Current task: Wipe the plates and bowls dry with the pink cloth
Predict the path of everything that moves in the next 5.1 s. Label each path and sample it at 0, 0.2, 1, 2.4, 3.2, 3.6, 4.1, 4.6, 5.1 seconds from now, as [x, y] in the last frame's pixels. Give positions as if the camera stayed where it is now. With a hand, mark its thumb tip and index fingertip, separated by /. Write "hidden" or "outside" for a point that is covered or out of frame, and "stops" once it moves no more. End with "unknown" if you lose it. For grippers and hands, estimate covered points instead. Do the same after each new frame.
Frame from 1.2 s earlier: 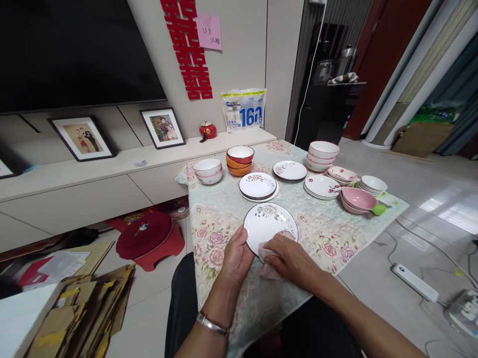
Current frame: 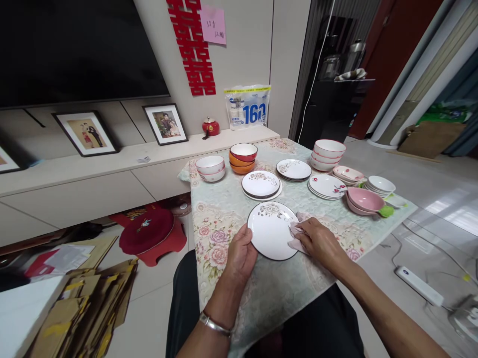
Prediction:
pink cloth: [297, 236] [291, 217] [271, 217] [261, 218] [288, 238] [268, 212] [282, 250] [280, 209] [274, 252]
left hand: [255, 227]/[256, 218] [255, 227]/[257, 217] [254, 225]/[257, 220] [263, 237]/[255, 219] [264, 241]/[257, 215] [265, 242]/[260, 214] [259, 229]/[258, 214] [260, 231]/[257, 215] [261, 232]/[258, 215]
right hand: [298, 232]/[295, 230] [292, 215]/[288, 214] [272, 225]/[268, 223] [260, 216]/[259, 212] [287, 238]/[291, 234] [268, 211]/[269, 208] [283, 249]/[275, 249] [279, 214]/[276, 215] [276, 249]/[276, 250]

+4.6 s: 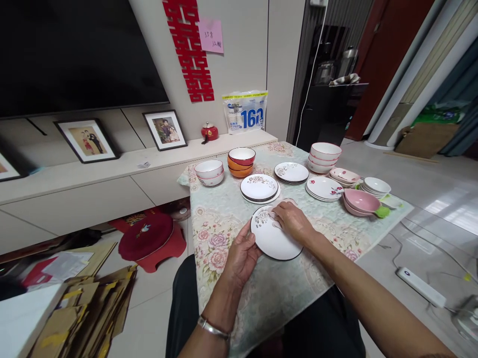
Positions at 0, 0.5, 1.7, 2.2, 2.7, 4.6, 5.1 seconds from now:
white floral plate with dark rim: [276, 233] [277, 230] [277, 216] [295, 180] [293, 171] [290, 168] [290, 168]
pink cloth: [278, 212] [272, 254] [303, 203] stops
left hand: [259, 233]/[256, 218] [260, 234]/[256, 218] [255, 221]/[250, 208] [276, 208]/[277, 202] [282, 217]/[280, 211] [280, 217]/[279, 213] unknown
right hand: [278, 216]/[275, 217] [275, 251]/[275, 253] [303, 212]/[298, 222] [307, 188]/[310, 189] [303, 178]/[304, 177] unknown

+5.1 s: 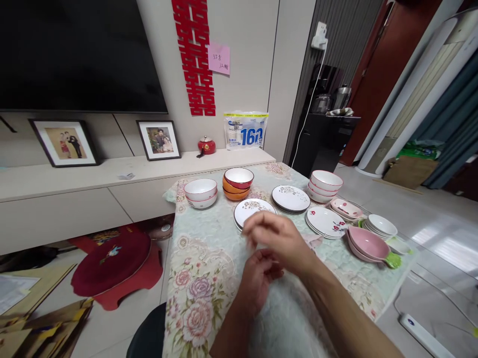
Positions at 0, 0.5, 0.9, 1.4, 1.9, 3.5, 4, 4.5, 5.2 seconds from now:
white floral plate with dark rim: [252, 211] [256, 215] [259, 217] [265, 237] [265, 258] [279, 276] [280, 278] [281, 282] [280, 277]
pink cloth: [312, 245] [312, 245] [312, 245] [312, 245] [310, 266] [269, 255] [281, 261] [271, 262] [292, 266]

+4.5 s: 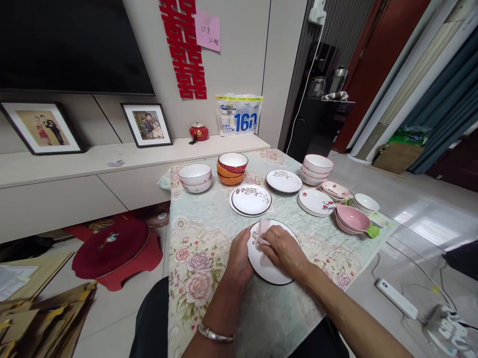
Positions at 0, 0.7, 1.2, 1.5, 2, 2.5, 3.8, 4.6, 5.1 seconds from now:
pink cloth: [264, 234] [283, 237] [266, 255] [276, 230] [291, 243] [285, 263] [260, 229] [294, 241] [260, 247]
right hand: [262, 245]/[262, 243] [279, 238]/[281, 240] [266, 262]/[264, 262] [273, 239]/[271, 241] [286, 245]/[288, 246] [285, 271]/[286, 278] [257, 233]/[256, 229] [291, 244]/[291, 242] [258, 257]/[253, 255]

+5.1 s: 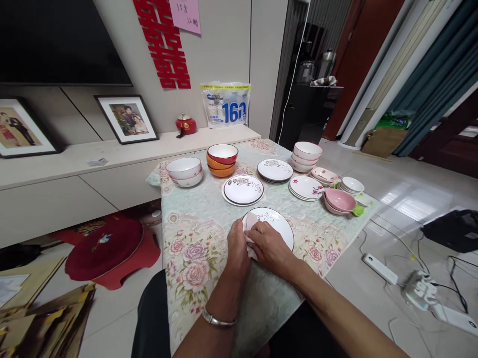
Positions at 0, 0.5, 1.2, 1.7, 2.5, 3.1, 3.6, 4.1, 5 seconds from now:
pink cloth: [251, 232] [281, 228] [252, 235] [258, 230] [268, 226] [251, 227] [260, 238] [272, 217] [250, 237]
right hand: [250, 242]/[246, 241] [285, 232]/[281, 233] [251, 229]/[248, 229] [256, 230]/[254, 230] [265, 229]/[265, 229] [250, 229]/[248, 229] [263, 242]/[259, 243] [271, 217]/[272, 218] [251, 239]/[249, 241]

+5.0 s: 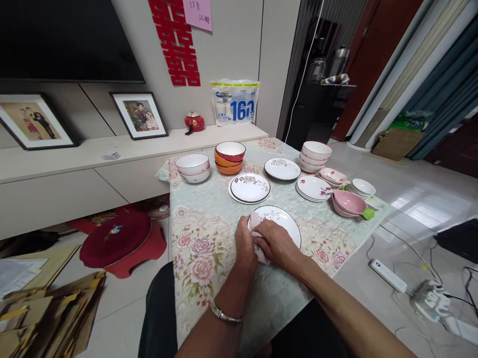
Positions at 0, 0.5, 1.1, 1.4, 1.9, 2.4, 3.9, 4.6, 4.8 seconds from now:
white floral plate with dark rim: [275, 232] [276, 236] [274, 234] [274, 235] [275, 234] [276, 234] [282, 217] [280, 231] [279, 231]
pink cloth: [257, 236] [255, 217] [288, 236] [266, 215] [285, 245] [265, 218] [302, 248] [304, 223] [294, 222]
left hand: [249, 216]/[255, 221] [251, 217]/[254, 222] [251, 219]/[255, 220] [251, 219]/[255, 220] [252, 219]/[255, 221] [251, 219]/[254, 221] [250, 213]/[259, 212] [271, 225]/[263, 223] [270, 226]/[264, 222]
right hand: [258, 238]/[256, 239] [256, 220]/[253, 217] [287, 234]/[288, 235] [264, 215]/[264, 213] [287, 252]/[284, 256] [260, 219]/[260, 218] [298, 221]/[295, 212] [305, 207]/[303, 203] [290, 208]/[286, 207]

